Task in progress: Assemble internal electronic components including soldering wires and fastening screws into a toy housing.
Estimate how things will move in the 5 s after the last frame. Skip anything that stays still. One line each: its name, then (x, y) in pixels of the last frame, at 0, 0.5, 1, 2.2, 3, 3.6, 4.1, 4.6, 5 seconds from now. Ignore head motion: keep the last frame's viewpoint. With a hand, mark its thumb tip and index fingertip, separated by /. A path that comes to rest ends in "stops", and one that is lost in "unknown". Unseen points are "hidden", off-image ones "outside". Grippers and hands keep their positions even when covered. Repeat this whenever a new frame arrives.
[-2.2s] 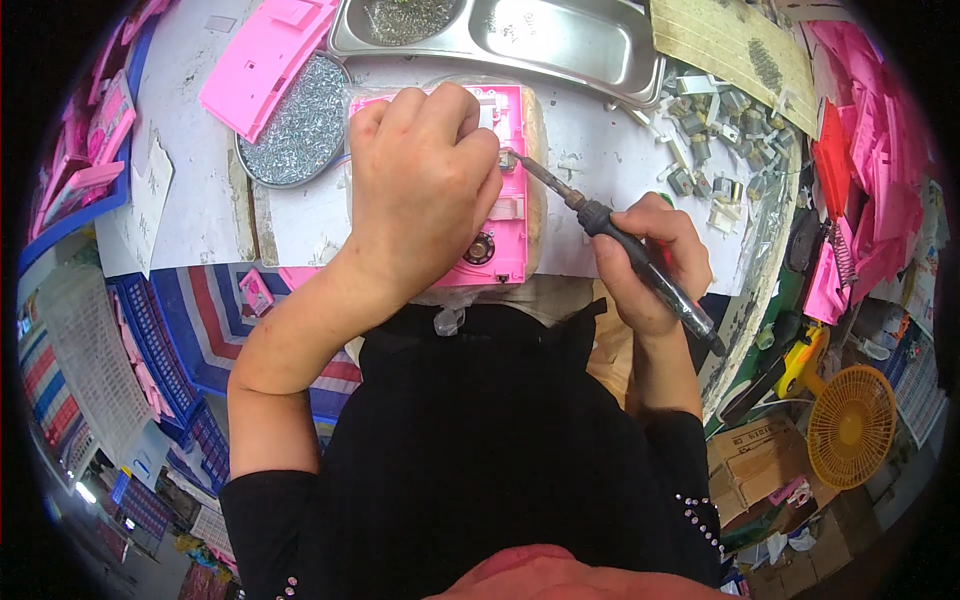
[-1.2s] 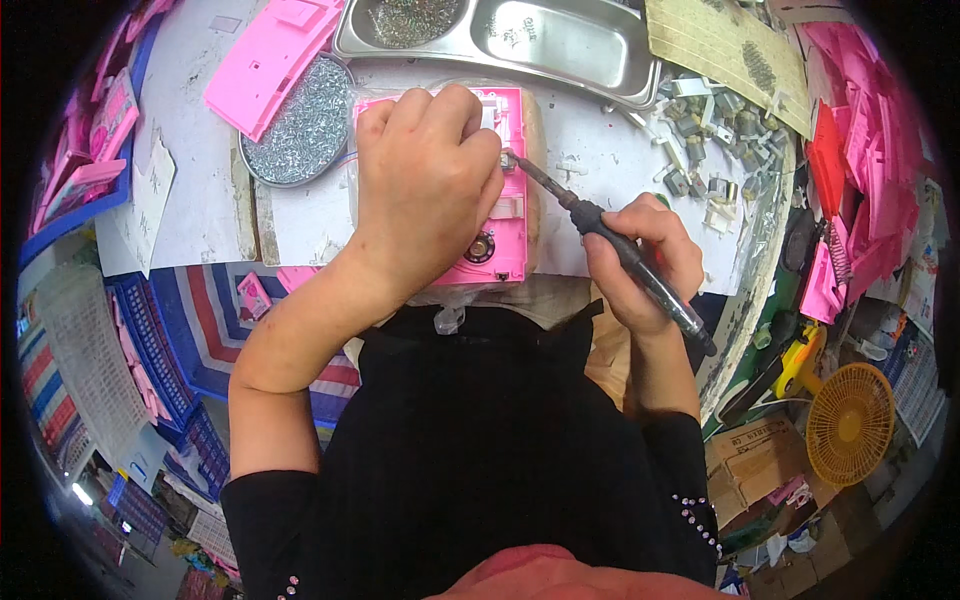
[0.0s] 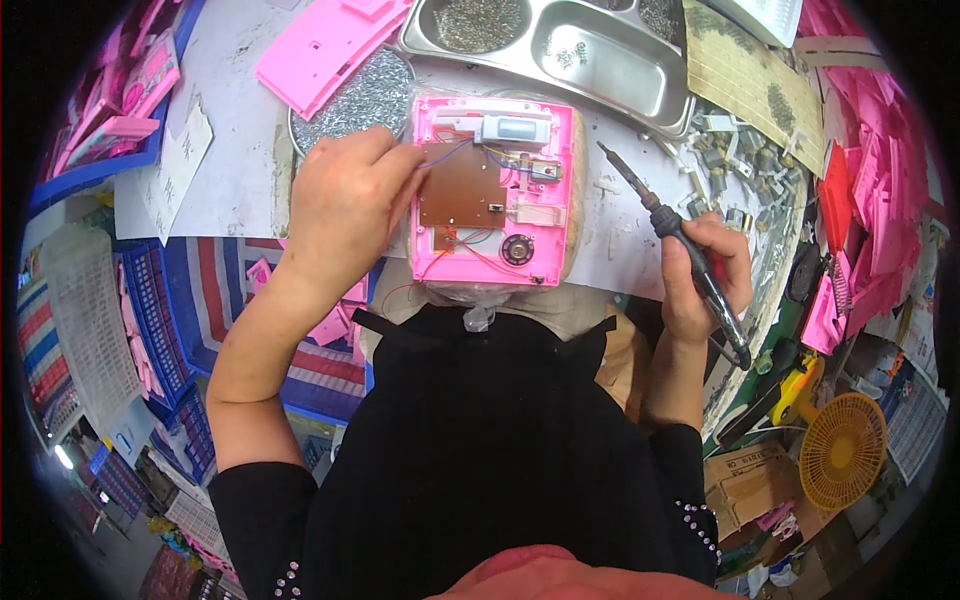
black soldering iron: (679, 243) (676, 232) (661, 201) (550, 117) (548, 125) (588, 179) (615, 238) (605, 233) (605, 233)
thin blue wire: (447, 153) (449, 143) (465, 141) (492, 144) (488, 143) (498, 153) stops
left hand: (417, 179)/(416, 151) (423, 151)/(408, 131) (465, 146)/(457, 131) (488, 151)/(492, 148) (480, 148)/(482, 146) (491, 154)/(475, 150) stops
right hand: (661, 237)/(686, 227) (657, 228)/(682, 219) (634, 206)/(664, 178) (503, 133)/(520, 63) (505, 151)/(527, 82) (540, 197)/(570, 147) (592, 235)/(609, 213) (580, 226)/(592, 205) (582, 228)/(594, 205)

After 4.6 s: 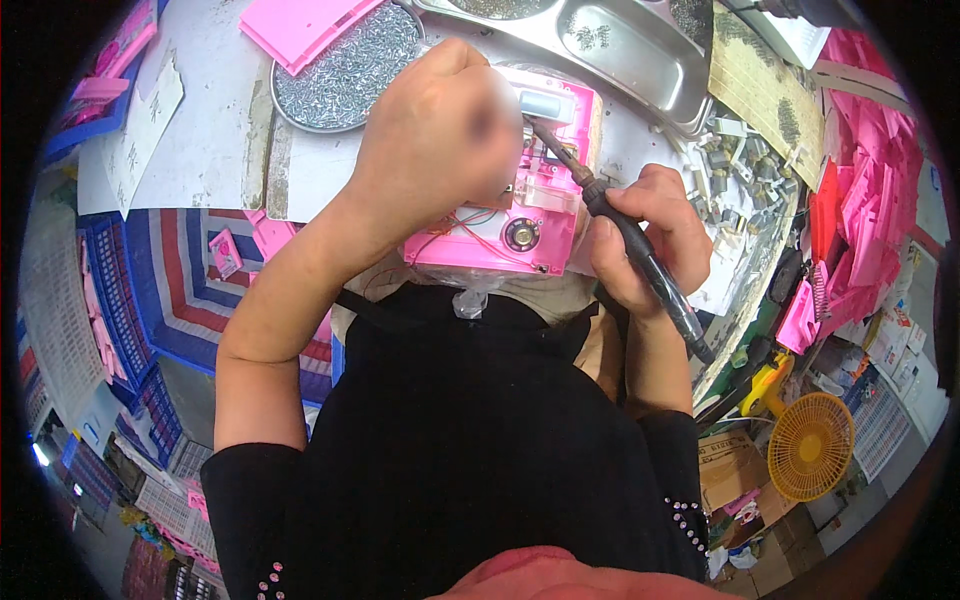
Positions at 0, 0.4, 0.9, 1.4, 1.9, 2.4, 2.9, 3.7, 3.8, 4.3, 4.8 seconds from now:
black soldering iron: (621, 226) (622, 227) (626, 224) (619, 213) (617, 211) (646, 232) (686, 248) (650, 211) (609, 181) (668, 220) (631, 301)
thin blue wire: (511, 123) (512, 123) (511, 122) (476, 131) (477, 130) (475, 129) (470, 128) (472, 121) stops
thin red wire: (477, 237) (477, 237) (477, 237) (477, 237) (477, 237) (477, 237) (477, 237) (535, 178) (539, 177) (527, 209) (521, 216)
left hand: (496, 124)/(482, 120) (499, 123)/(482, 119) (496, 122)/(482, 117) (495, 122)/(481, 117) (501, 125)/(482, 121) (500, 121)/(484, 119) (494, 118)/(481, 113) (526, 183)/(529, 172) (525, 182)/(523, 170) (519, 205)/(524, 194) (507, 213)/(518, 198)
right hand: (593, 215)/(613, 196) (596, 218)/(616, 197) (603, 213)/(623, 194) (594, 202)/(605, 181) (592, 204)/(606, 183) (622, 225)/(642, 205) (668, 240)/(696, 224) (609, 207)/(640, 162) (571, 187)/(595, 136) (624, 220)/(663, 185) (607, 299)/(618, 277)

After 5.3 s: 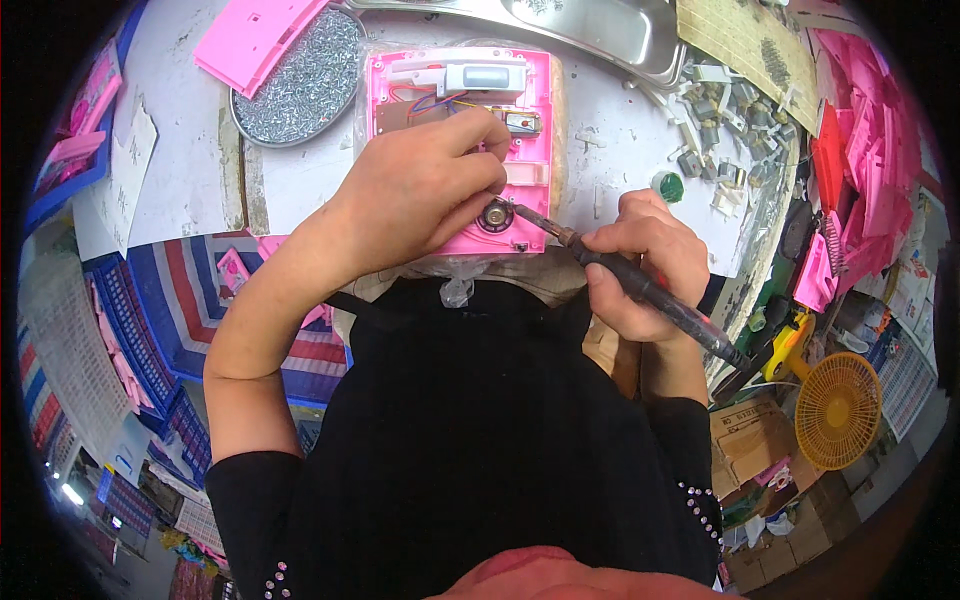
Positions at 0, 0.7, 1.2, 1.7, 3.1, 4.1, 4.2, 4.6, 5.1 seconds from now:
black soldering iron: (621, 270) (643, 281) (650, 278) (647, 270) (634, 271) (676, 272) (682, 274) (803, 334) (829, 292)
left hand: (481, 196)/(488, 178) (479, 195)/(484, 181) (474, 194)/(479, 180) (483, 199)/(491, 186) (483, 202)/(495, 189) (467, 235)/(509, 212) (467, 244)/(508, 215) (445, 250)/(484, 206) (423, 238)/(459, 197)
right hand: (589, 267)/(595, 243) (615, 280)/(625, 254) (625, 276)/(636, 252) (619, 268)/(633, 242) (602, 268)/(606, 242) (646, 271)/(660, 239) (656, 274)/(669, 241) (808, 333)/(816, 322) (831, 279)/(834, 278)

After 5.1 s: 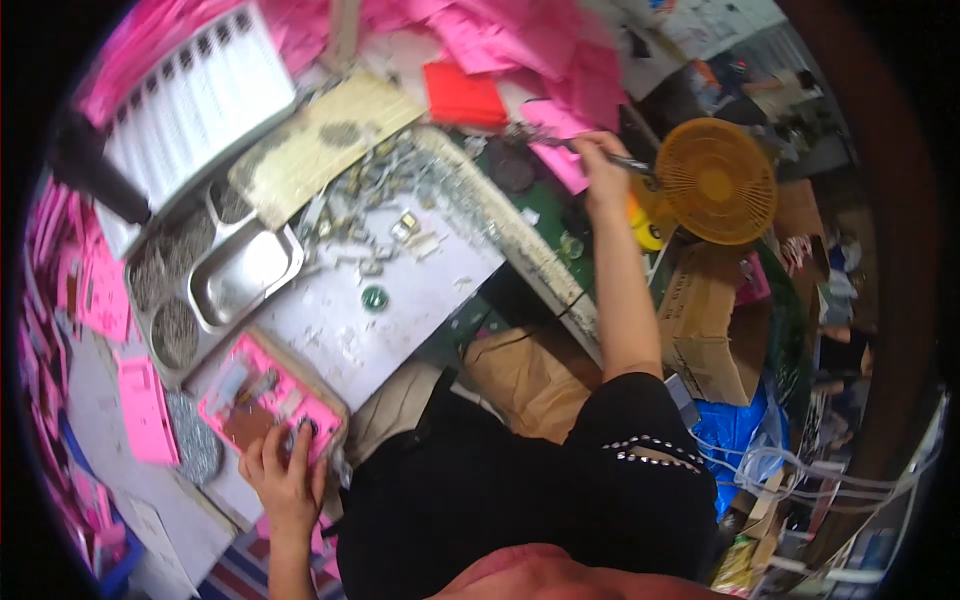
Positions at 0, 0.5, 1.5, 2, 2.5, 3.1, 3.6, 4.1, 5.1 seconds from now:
black soldering iron: (588, 148) (562, 143) stops
left hand: (318, 462)/(302, 429) (313, 452)/(299, 419) (279, 455)/(249, 433) (297, 414)/(267, 388) (309, 408)/(274, 378) (303, 414)/(270, 384) (274, 409)/(255, 380) (283, 415)/(257, 390) (299, 420)/(271, 382)
right hand: (576, 141)/(577, 136) (410, 289)/(403, 258) (347, 359)/(336, 355) (285, 369)/(292, 358) (284, 362)/(294, 353) (292, 397)/(285, 390) (266, 371)/(275, 358) (268, 392)/(270, 377) (314, 245)/(317, 226)

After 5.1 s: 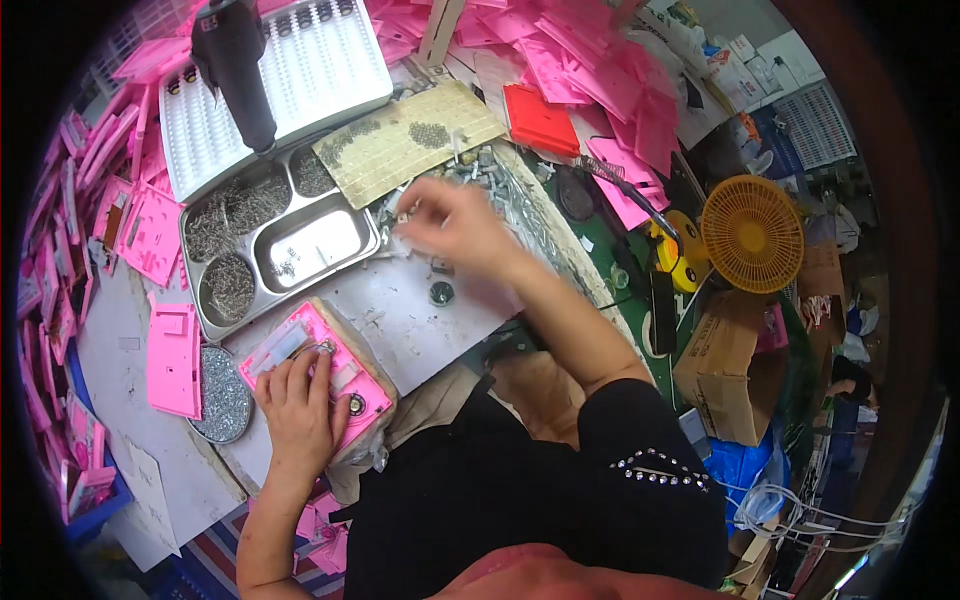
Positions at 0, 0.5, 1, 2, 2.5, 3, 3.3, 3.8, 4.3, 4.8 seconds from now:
pink plastic back cover: hidden (539, 44) (522, 68) (425, 208) (284, 339) (312, 377) (315, 380) stops
left hand: (341, 399)/(322, 356) (339, 407)/(319, 369) (365, 400)/(338, 352) (345, 415)/(319, 375) (272, 387)/(214, 347) (295, 409)/(251, 378) (300, 413)/(253, 381) (299, 413)/(255, 383) (305, 422)/(273, 403) (234, 403)/(228, 405)
right hand: (397, 233)/(401, 215) (546, 65)/(539, 54) (567, 86)/(575, 69) (489, 227)/(501, 192) (359, 351)/(339, 293) (375, 390)/(347, 340) (386, 397)/(358, 350) (383, 395)/(357, 341) (380, 401)/(364, 346) (246, 370)/(239, 362)

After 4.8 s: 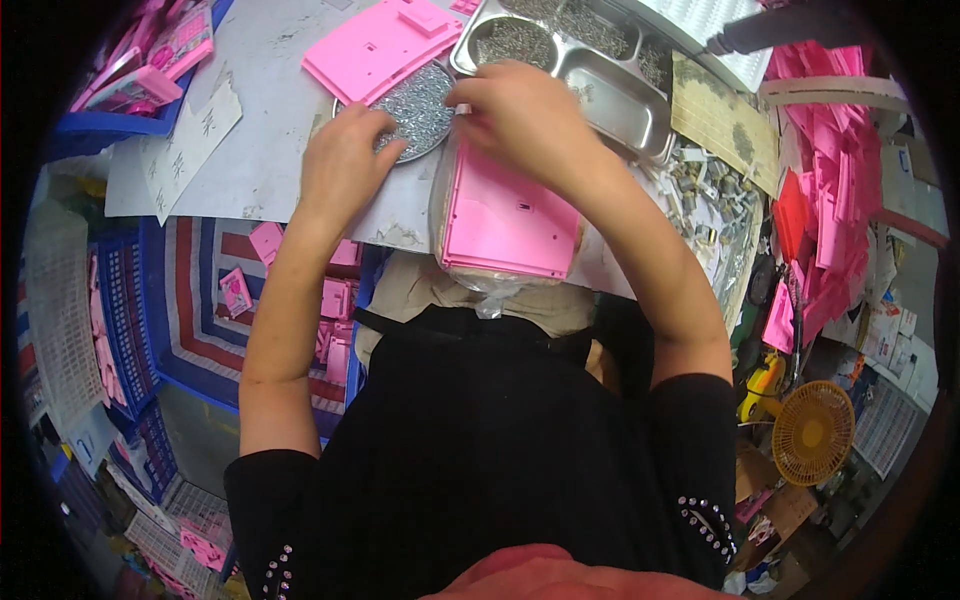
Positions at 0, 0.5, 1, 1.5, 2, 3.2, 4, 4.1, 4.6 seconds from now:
left hand: (397, 135)/(387, 131) (382, 118)/(366, 124) (444, 138)/(430, 144) (475, 135)/(452, 131) (392, 133)/(375, 129) (524, 183)/(524, 177) (468, 163)/(475, 150) (419, 147)/(419, 137) (386, 136)/(380, 130)
right hand: (463, 121)/(460, 108) (402, 101)/(414, 95) (547, 81)/(545, 75) (611, 139)/(605, 135) (580, 122)/(578, 111) (603, 157)/(605, 155) (541, 242)/(558, 237) (538, 242)/(556, 238) (670, 160)/(680, 144)

